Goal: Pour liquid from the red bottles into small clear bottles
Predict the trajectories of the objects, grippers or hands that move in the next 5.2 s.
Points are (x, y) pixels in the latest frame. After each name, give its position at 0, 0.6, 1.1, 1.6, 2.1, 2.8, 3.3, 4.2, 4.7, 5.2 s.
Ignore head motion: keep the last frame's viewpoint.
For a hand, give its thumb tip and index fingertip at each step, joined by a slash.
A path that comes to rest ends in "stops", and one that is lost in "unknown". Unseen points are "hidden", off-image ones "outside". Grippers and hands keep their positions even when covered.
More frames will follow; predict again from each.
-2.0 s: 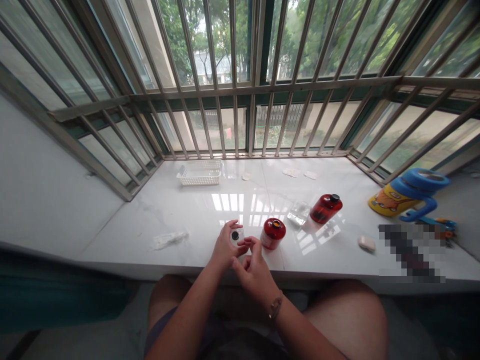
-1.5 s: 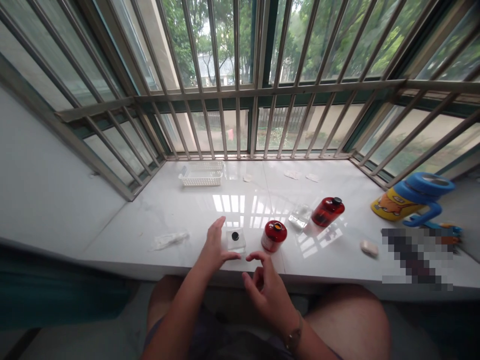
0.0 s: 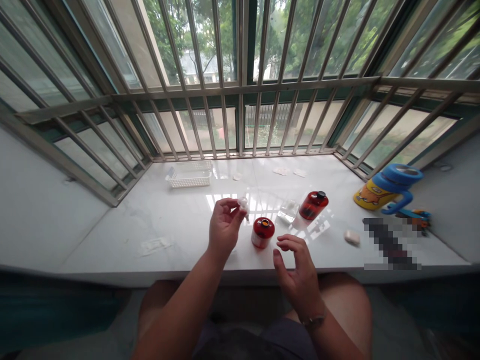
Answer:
red bottle with pump top: (262, 232) (262, 232) (263, 229) (263, 229) (261, 229) (261, 230) (265, 236) (299, 237) (308, 235) (302, 216)
white pump dispenser: (243, 206) (259, 204) (265, 220) (265, 220) (263, 222) (263, 223) (270, 232) (320, 230) (323, 225) (316, 202)
left hand: (245, 211)/(236, 204) (261, 209)/(251, 204) (274, 233)/(264, 210) (276, 237)/(260, 208) (274, 238)/(259, 211) (274, 239)/(258, 214) (277, 247)/(263, 221) (230, 236)/(213, 217) (228, 240)/(212, 220) (237, 246)/(224, 225)
right hand: (279, 253)/(278, 246) (285, 256)/(284, 249) (279, 242)/(281, 231) (281, 233)/(285, 225) (272, 238)/(280, 225) (265, 233)/(278, 217) (263, 237)/(278, 226) (310, 229)/(331, 224) (313, 224)/(327, 216) (309, 204)/(320, 196)

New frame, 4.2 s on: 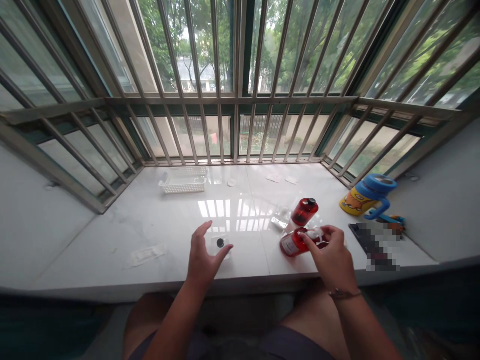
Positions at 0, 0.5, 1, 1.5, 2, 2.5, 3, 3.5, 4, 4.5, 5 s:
red bottle with pump top: (294, 243) (302, 241) (296, 222) (274, 206) (232, 206) (275, 224) (320, 218) (268, 208) (306, 221) (310, 220) (310, 220)
red bottle with black cap: (305, 212) (305, 212) (305, 212) (305, 212) (305, 212) (305, 212) (305, 212) (265, 189) (267, 190) (267, 190) (253, 194)
small clear bottle with black cap: (221, 248) (221, 248) (223, 246) (223, 247) (223, 247) (223, 247) (223, 247) (223, 247) (258, 223) (279, 224) (279, 224)
small clear bottle with white cap: (281, 219) (281, 219) (281, 219) (261, 209) (219, 206) stops
white pump dispenser: (313, 236) (316, 231) (308, 209) (282, 194) (235, 193) (294, 219) (334, 207) (274, 195) (316, 208) (318, 208) (321, 208)
black screw cap: (311, 202) (311, 202) (311, 202) (311, 202) (311, 202) (311, 202) (311, 202) (270, 180) (270, 180) (270, 180) (256, 183)
small white cap: (283, 213) (283, 213) (283, 213) (261, 203) (218, 200) stops
left hand: (228, 243)/(211, 224) (225, 248)/(209, 227) (233, 254)/(220, 232) (233, 255)/(222, 237) (233, 256)/(223, 238) (233, 254)/(222, 237) (233, 254)/(222, 237) (233, 254)/(222, 237) (267, 230)/(256, 212) (248, 211)/(237, 195) (224, 199)/(222, 196)
right hand: (304, 235)/(323, 230) (306, 230)/(319, 222) (303, 211)/(312, 203) (279, 196)/(285, 188) (235, 198)/(236, 188) (287, 220)/(296, 212) (326, 208)/(336, 200) (270, 200)/(274, 187) (312, 212)/(314, 199) (296, 194)/(297, 185) (252, 182)/(255, 181)

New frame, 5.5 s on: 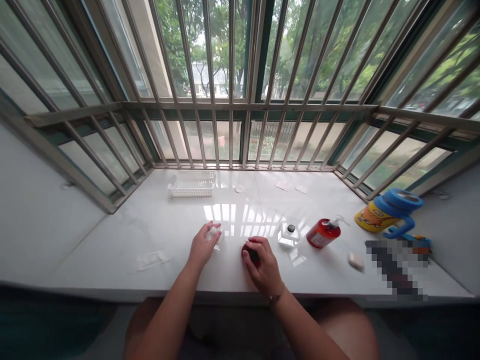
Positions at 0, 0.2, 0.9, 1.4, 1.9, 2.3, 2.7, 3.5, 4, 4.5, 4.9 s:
red bottle with black cap: (250, 255) (259, 256) (252, 262) (256, 265) (256, 265) (256, 265) (257, 264) (253, 261) (251, 262) stops
small clear bottle with white cap: (215, 237) (210, 249) stops
black screw cap: (254, 255) (270, 255) (258, 251) (262, 256) (260, 255) (260, 254) (261, 255) (259, 253) (258, 253) (255, 250) (254, 249)
small white cap: (213, 232) (207, 243) stops
left hand: (219, 232)/(218, 227) (214, 243)/(212, 237) stops
right hand: (247, 253)/(245, 246) (264, 253)/(263, 247) (250, 251)/(254, 245) (253, 261)/(261, 249) (253, 260)/(258, 250) (253, 260)/(256, 250) (253, 261)/(259, 250) (253, 257)/(255, 247) (251, 252)/(258, 250) (253, 252)/(250, 246) (246, 253)/(249, 244)

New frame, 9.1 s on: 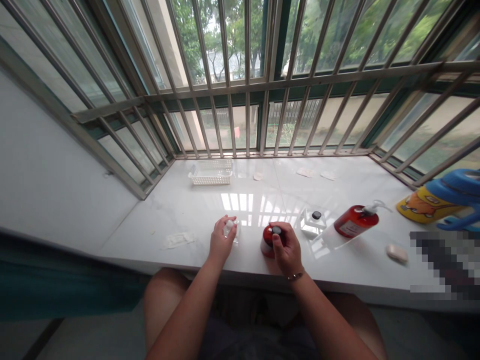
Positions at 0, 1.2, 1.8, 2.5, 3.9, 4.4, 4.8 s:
red bottle with black cap: (271, 240) (271, 240) (270, 240) (271, 240) (268, 230) stops
black screw cap: (276, 231) (276, 231) (276, 231) (276, 231) (308, 242) (319, 243) (320, 245)
right hand: (276, 235)/(272, 227) (272, 236)/(277, 226) (274, 235)/(271, 227) (276, 235)/(272, 226) (301, 239)/(306, 248) (312, 237)/(324, 252) (279, 236)/(283, 223)

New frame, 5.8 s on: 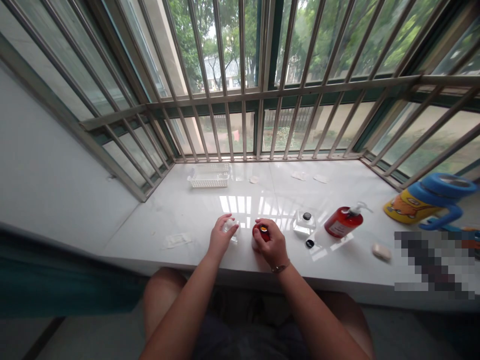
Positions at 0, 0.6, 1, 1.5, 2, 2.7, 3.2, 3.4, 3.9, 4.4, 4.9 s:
small white cap: (229, 224) (229, 224) (228, 224) (229, 224) (222, 217) hidden hidden hidden (189, 240) hidden hidden
left hand: (237, 225)/(232, 221) (236, 224)/(229, 217) (236, 224)/(229, 217) (236, 226)/(232, 219) (228, 220)/(226, 216) (184, 236)/(186, 229) (190, 239)/(181, 224) (197, 242)/(184, 224) (195, 246)/(185, 234) (196, 239)/(187, 236) (208, 243)/(200, 230)

